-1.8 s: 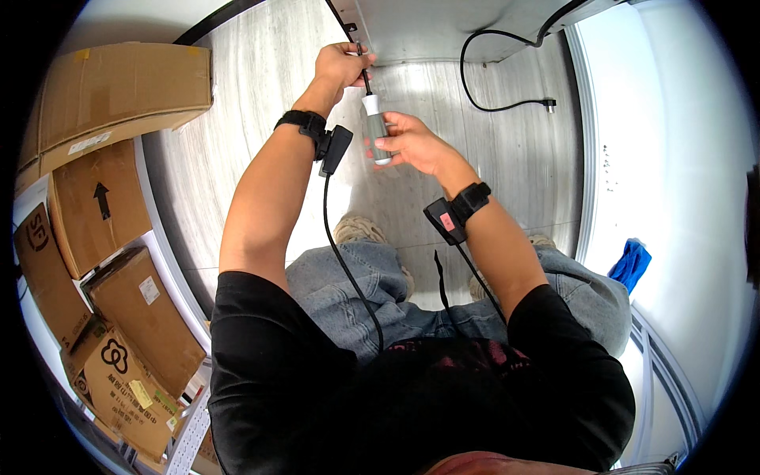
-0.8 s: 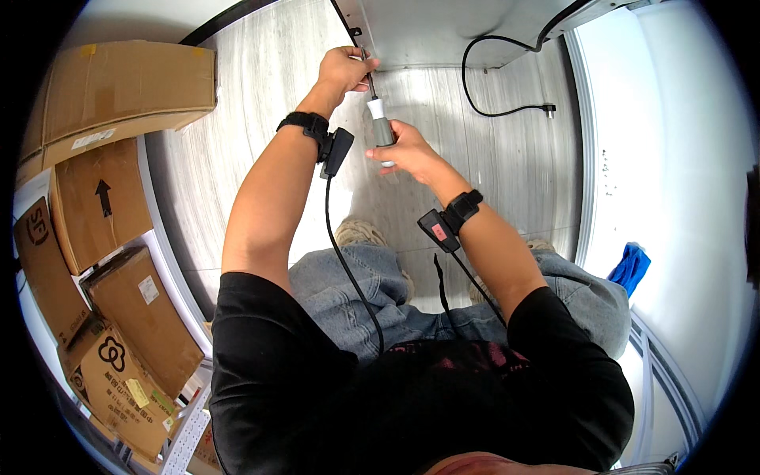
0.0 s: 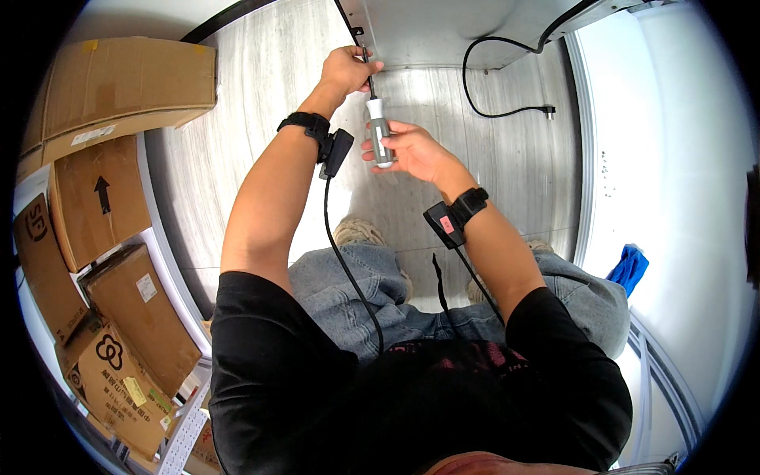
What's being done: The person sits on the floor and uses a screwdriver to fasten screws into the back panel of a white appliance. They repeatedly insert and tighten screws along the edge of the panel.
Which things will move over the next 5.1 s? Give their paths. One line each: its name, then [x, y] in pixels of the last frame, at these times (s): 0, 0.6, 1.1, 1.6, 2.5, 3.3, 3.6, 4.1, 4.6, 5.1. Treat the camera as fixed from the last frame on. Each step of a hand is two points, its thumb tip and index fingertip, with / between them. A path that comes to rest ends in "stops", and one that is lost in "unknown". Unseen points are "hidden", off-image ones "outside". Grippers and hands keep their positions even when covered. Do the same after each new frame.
screwdriver with gray and white handle: [375, 110] [380, 110] [379, 110] [376, 111] [374, 114] [379, 119] [429, 133] [516, 146] [526, 166] [528, 168]
small silver screw: [363, 49] [366, 48] [364, 49] [363, 49] [364, 54] [367, 55] [415, 78] [550, 101] hidden hidden
left hand: [381, 65]/[369, 60] [379, 61]/[371, 57] [378, 62]/[371, 57] [373, 53]/[372, 55] [361, 52]/[372, 56] [361, 58]/[373, 57] [412, 72]/[416, 75] [552, 91]/[549, 96] [588, 139]/[588, 136] [586, 134]/[591, 132]
right hand: [378, 137]/[371, 129] [376, 139]/[377, 128] [375, 135]/[374, 130] [374, 142]/[374, 135] [370, 143]/[376, 135] [374, 147]/[388, 138] [428, 159]/[434, 146] [507, 168]/[511, 158] [519, 179]/[520, 173] [521, 179]/[521, 175]

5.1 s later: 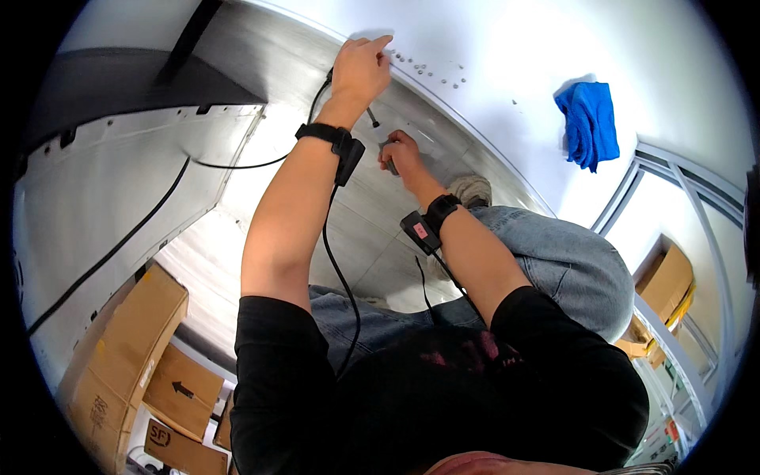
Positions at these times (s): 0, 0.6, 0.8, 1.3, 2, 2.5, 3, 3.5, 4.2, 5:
screwdriver with gray and white handle: [381, 134] [302, 167] [296, 165] [311, 133] stops
left hand: [380, 55]/[385, 44] [263, 148]/[270, 142] [257, 140]/[264, 134] [274, 108]/[280, 105] [270, 109]/[272, 104] [272, 108]/[273, 106] [277, 111]/[275, 105] [281, 113]/[275, 105] [279, 112]/[274, 105] [285, 110]/[281, 105]
right hand: [382, 152]/[383, 145] [318, 183]/[316, 176] [312, 178]/[312, 172] [331, 140]/[330, 145] [326, 141]/[323, 148] [328, 140]/[322, 149] [327, 144]/[322, 150] [326, 142]/[324, 144] [326, 141]/[324, 147] [317, 161]/[318, 142]

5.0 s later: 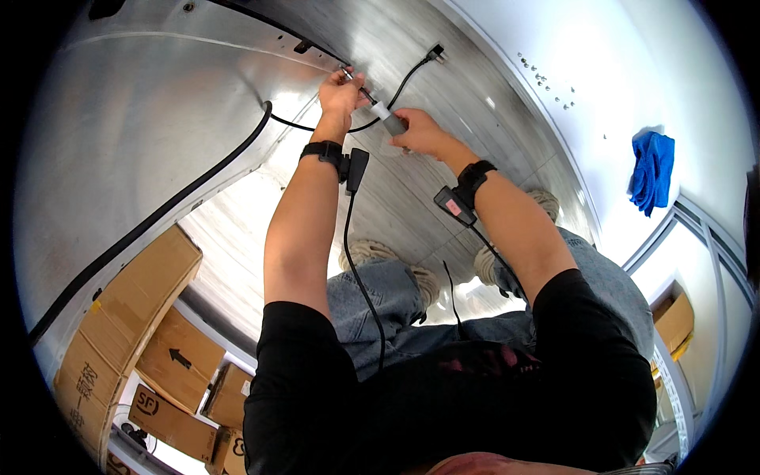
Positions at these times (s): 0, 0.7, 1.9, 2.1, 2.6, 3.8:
screwdriver with gray and white handle: [379, 109] [379, 111] [383, 108] [382, 111] [384, 106] [470, 118]
small silver screw: [343, 69] [341, 70] [344, 70] [343, 71] [342, 70] [452, 44]
left hand: [362, 78]/[356, 72] [360, 76]/[356, 74] [358, 76]/[357, 73] [357, 76]/[356, 72] [352, 78]/[345, 71] [446, 45]/[444, 45]
right hand: [389, 141]/[389, 120] [389, 142]/[389, 122] [391, 133]/[391, 117] [391, 132]/[392, 117] [390, 134]/[397, 114] [465, 145]/[472, 130]

